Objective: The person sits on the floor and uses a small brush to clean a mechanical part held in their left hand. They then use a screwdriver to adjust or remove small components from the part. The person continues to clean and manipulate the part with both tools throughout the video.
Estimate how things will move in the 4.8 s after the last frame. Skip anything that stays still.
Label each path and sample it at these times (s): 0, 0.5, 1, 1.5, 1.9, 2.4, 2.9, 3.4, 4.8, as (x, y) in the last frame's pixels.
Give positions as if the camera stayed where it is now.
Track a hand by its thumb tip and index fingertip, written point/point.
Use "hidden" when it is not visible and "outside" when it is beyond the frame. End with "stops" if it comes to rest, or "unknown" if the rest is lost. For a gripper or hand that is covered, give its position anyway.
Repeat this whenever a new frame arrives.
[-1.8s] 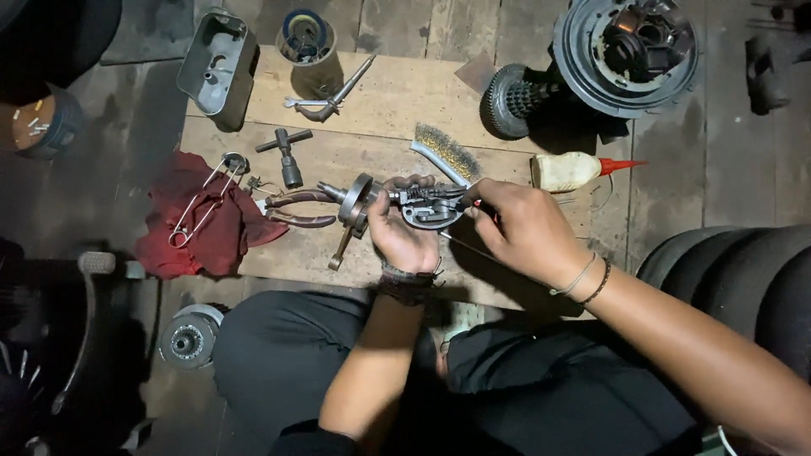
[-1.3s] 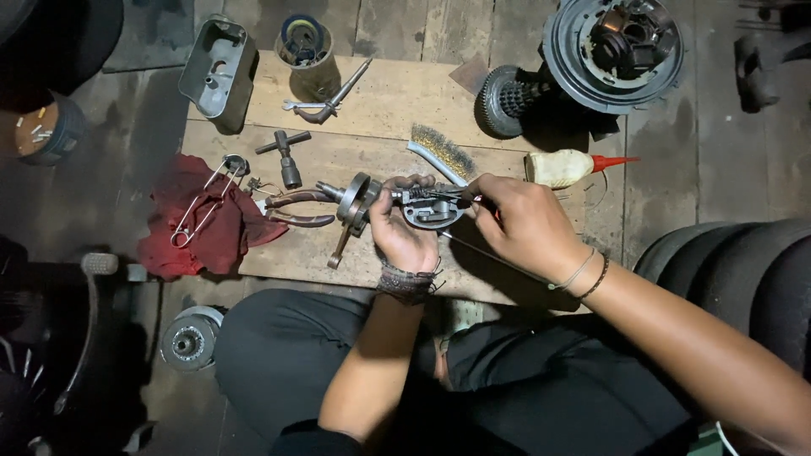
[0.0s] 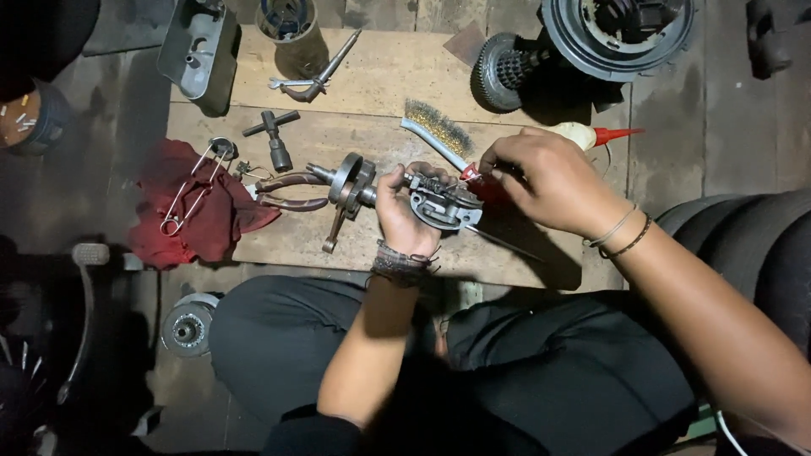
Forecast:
semicircular metal gear selector housing with spring: (444, 205) (442, 204) (495, 186) (519, 190) (509, 192) (487, 187) (490, 188) (440, 119) (433, 146)
thin wire pick: hidden (489, 174) (588, 176) hidden hidden hidden hidden (498, 106) (459, 134)
left hand: (396, 168)/(421, 171) (392, 167)/(424, 171) (455, 153)/(471, 155) (493, 158)/(499, 162) (473, 164)/(485, 166) (443, 160)/(461, 159) (457, 162)/(474, 158) (376, 84)/(390, 90) (377, 128)/(407, 119)
right hand: (498, 179)/(496, 174) (511, 174)/(509, 166) (607, 177)/(604, 173) (627, 184)/(625, 190) (609, 178)/(608, 182) (628, 165)/(628, 164) (591, 172)/(590, 166) (532, 122)/(513, 100) (496, 159)/(496, 144)

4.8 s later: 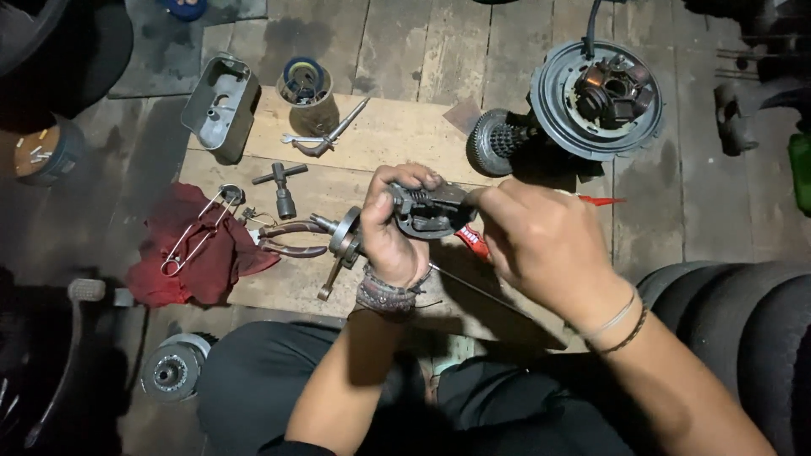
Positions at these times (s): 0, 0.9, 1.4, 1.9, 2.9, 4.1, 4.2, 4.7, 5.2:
semicircular metal gear selector housing with spring: (432, 213) (444, 231) (444, 227) (438, 224) (459, 230) (440, 220) (443, 222) (452, 228) (454, 224)
thin wire pick: (456, 204) (486, 223) (500, 206) (471, 214) hidden (490, 209) (487, 209) (477, 210) (481, 213)
left hand: (383, 195)/(410, 188) (432, 186)/(448, 199) (402, 172)/(433, 191) (395, 181)/(423, 192) (443, 203)/(454, 209) (397, 175)/(426, 189) (398, 176)/(428, 191) (412, 181)/(439, 197) (418, 181)/(440, 191)
right hand: (489, 228)/(489, 215) (520, 232)/(504, 215) (526, 212)/(509, 205) (499, 236)/(500, 219) (507, 229)/(503, 230) (511, 216)/(498, 206) (511, 217)/(498, 208) (508, 226)/(501, 213) (504, 226)/(493, 218)

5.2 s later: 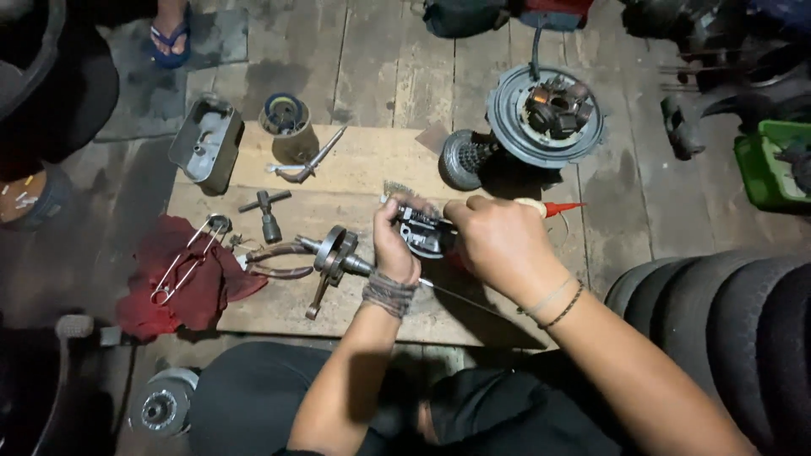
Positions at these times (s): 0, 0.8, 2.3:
semicircular metal gear selector housing with spring: (426, 234) (419, 242) (481, 259)
left hand: (389, 197)/(411, 205) (380, 196)/(407, 211) (461, 216)/(470, 223)
right hand: (468, 230)/(458, 225) (474, 218)/(465, 221) (583, 254)/(581, 262)

